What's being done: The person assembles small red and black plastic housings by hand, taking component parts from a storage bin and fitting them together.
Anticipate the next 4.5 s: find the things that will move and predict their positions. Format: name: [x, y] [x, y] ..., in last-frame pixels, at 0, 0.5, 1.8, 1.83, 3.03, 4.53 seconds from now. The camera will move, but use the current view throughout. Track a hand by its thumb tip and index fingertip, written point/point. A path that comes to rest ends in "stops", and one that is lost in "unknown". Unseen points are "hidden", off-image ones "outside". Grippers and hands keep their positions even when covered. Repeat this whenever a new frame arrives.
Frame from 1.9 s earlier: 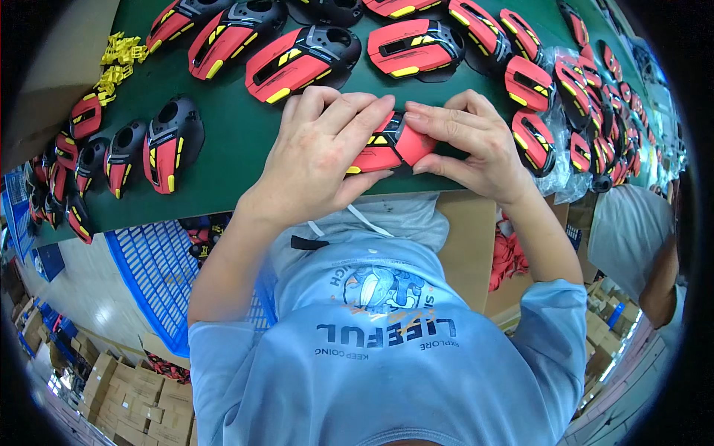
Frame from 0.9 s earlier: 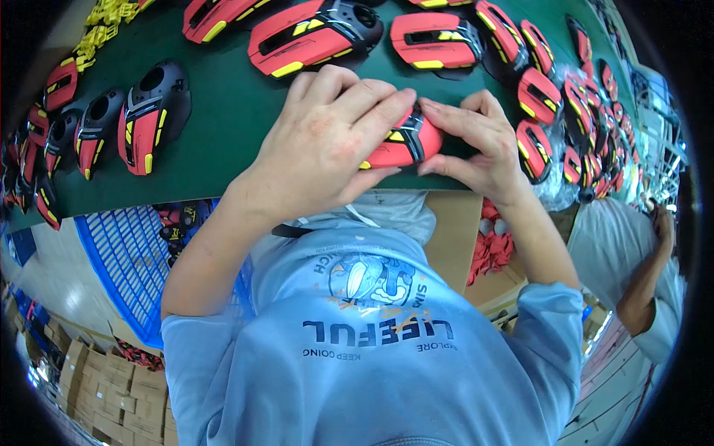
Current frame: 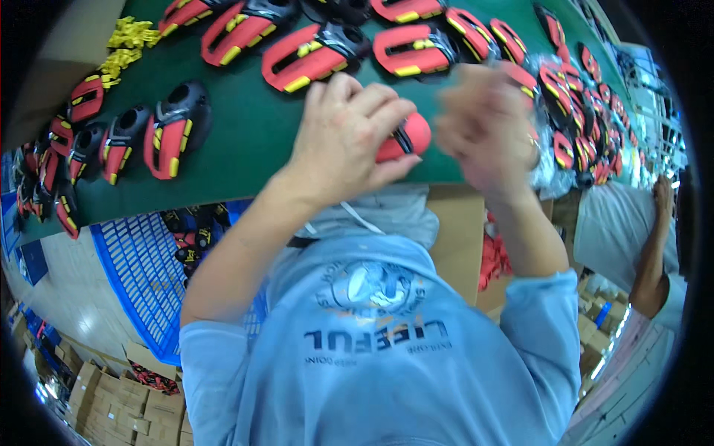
red and black housing with red cap: [396, 138] [189, 278] hidden hidden hidden hidden
red and black housing: hidden outside [94, 11] [100, 40] [401, 134] [473, 101]
red plastic cap: hidden hidden hidden hidden [489, 125] [357, 160]
left hand: [401, 146]/[403, 98] [202, 295]/[176, 252] unknown
right hand: [490, 64]/[472, 117] [438, 143]/[435, 175] [468, 203]/[472, 201] [475, 201]/[480, 200] [460, 149]/[485, 93] [350, 197]/[369, 91]

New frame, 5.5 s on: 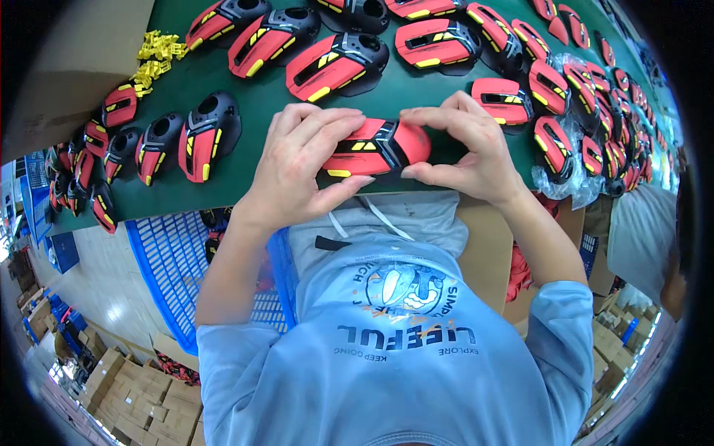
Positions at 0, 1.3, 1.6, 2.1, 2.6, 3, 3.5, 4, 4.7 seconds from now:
red plastic cap: [413, 143] [406, 149] [410, 148] [417, 146] [409, 154] [412, 177] [406, 270] [407, 285] [381, 244]
red and black housing: [363, 148] [377, 161] [379, 159] [394, 155] [365, 152] [369, 177] [373, 276] [381, 295] [355, 268]
left hand: [355, 175]/[360, 116] [400, 172]/[396, 121] [398, 163]/[394, 113] [410, 179]/[394, 108] [389, 177]/[370, 106] [395, 206]/[375, 147] [391, 282]/[382, 269] [398, 329]/[379, 280] [385, 292]/[353, 234]
right hand: [410, 175]/[406, 122] [572, 100]/[538, 149] [428, 83]/[404, 139] [472, 141]/[420, 39] [400, 186]/[381, 140] [397, 194]/[385, 151] [405, 283]/[389, 257] [408, 295]/[399, 263] [384, 252]/[382, 227]

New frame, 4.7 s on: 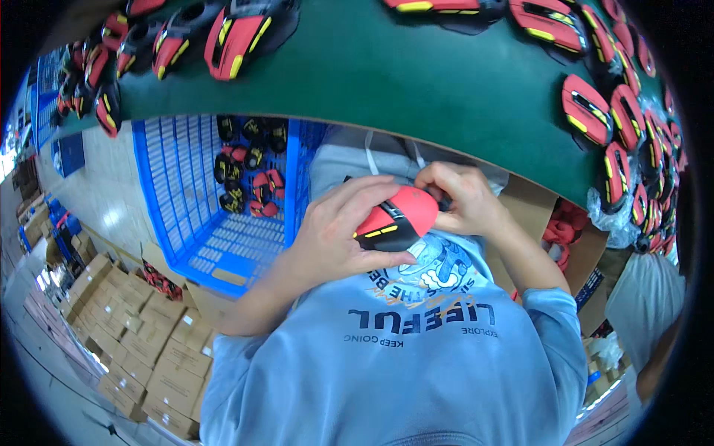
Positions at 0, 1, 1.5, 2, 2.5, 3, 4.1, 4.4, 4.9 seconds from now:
red plastic cap: [417, 209] [385, 193] [373, 187] [425, 211] [470, 198] [464, 172] [504, 123] [508, 113] [487, 102]
red and black housing: [382, 226] [371, 174] [349, 201] [395, 205] [446, 198] [421, 183] [428, 125] [438, 134] [435, 102]
left hand: [405, 261]/[390, 188] [367, 179]/[373, 160] [354, 183]/[364, 175] [403, 219]/[411, 170] [443, 213]/[465, 180] [420, 187]/[437, 150] [475, 152]/[444, 92] [473, 161]/[446, 68] [440, 128]/[451, 62]
right hand: [414, 216]/[419, 190] [367, 195]/[380, 182] [373, 205]/[375, 192] [433, 229]/[449, 207] [569, 243]/[529, 256] [643, 308]/[572, 341] [503, 153]/[504, 79] [511, 131]/[495, 71] [650, 112]/[612, 168]

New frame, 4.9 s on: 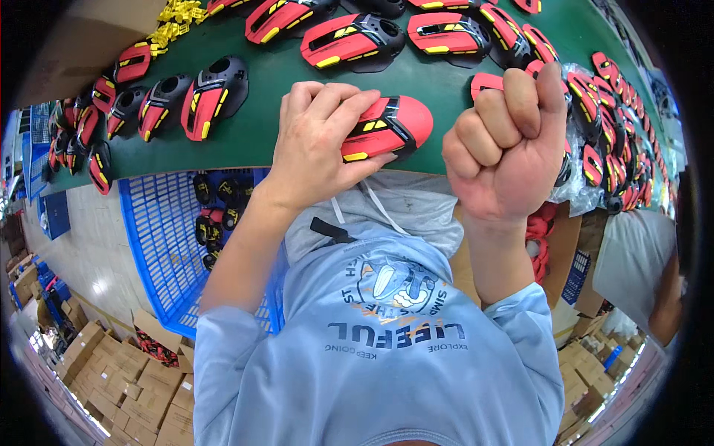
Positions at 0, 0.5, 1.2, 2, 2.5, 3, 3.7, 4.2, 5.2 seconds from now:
red and black housing: hidden hidden outside outside [414, 115] [434, 92] stops
red and black housing: outside outside outside outside outside outside [296, 98] [327, 151] [353, 154]
red plastic cap: outside outside outside outside outside outside [374, 150] [378, 147] [385, 147]
left hand: [380, 152]/[376, 93] [385, 153]/[379, 94] [192, 69]/[168, 38] outside [380, 132]/[396, 72] outside [290, 102]/[304, 31] [329, 168]/[318, 100] [348, 177]/[338, 111]
right hand: [551, 64]/[526, 131] [602, 39]/[600, 126] [364, 167]/[380, 173] [366, 191]/[382, 184] [514, 81]/[519, 72] outside [376, 173]/[375, 145] [390, 158]/[400, 91] [367, 165]/[363, 121]

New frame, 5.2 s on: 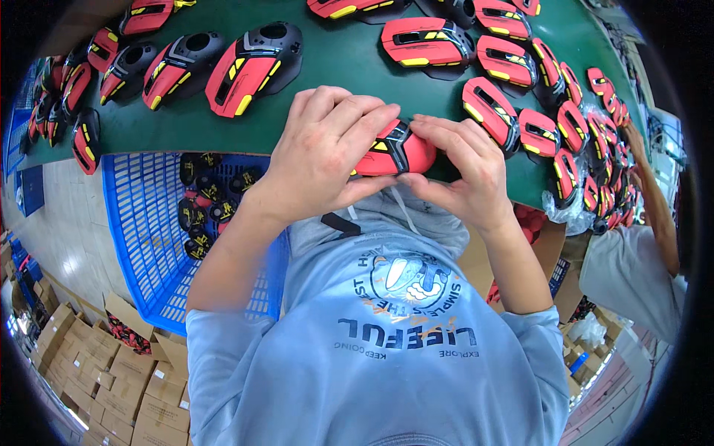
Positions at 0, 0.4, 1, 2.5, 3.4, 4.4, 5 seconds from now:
red and black housing: [377, 151] [380, 154] [376, 151] [389, 134] hidden hidden hidden
left hand: [385, 178]/[393, 109] [382, 179]/[396, 109] [374, 176]/[396, 106] [406, 148]/[415, 98] [104, 143]/[75, 146] outside outside
right hand: [409, 169]/[418, 125] [406, 176]/[415, 123] [408, 188]/[408, 124] [425, 95]/[413, 110] [479, 137]/[457, 166] [424, 171]/[429, 177] [519, 119]/[523, 97]

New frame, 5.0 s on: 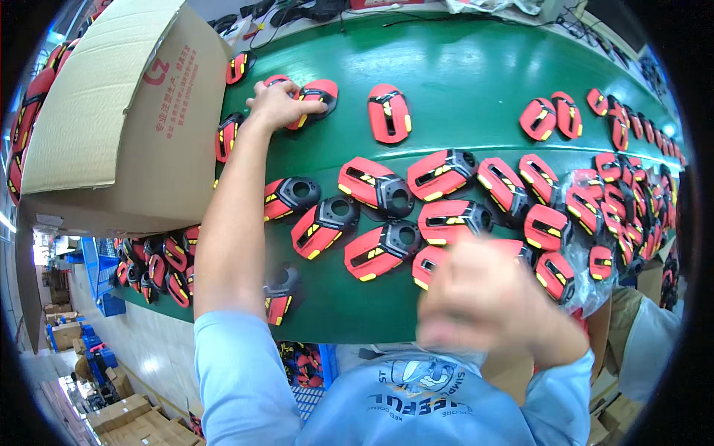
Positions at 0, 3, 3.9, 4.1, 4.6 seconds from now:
red and black housing: [314, 103] [220, 149] [220, 149] [225, 138] [216, 113]
left hand: [313, 110]/[284, 93] [292, 390]/[271, 349] [232, 273]/[213, 257] [248, 137]/[224, 134] [225, 113]/[212, 105]
right hand: [414, 324]/[422, 300] [518, 338]/[549, 260] [359, 401]/[344, 389] [384, 394]/[371, 379] [551, 318]/[552, 314]

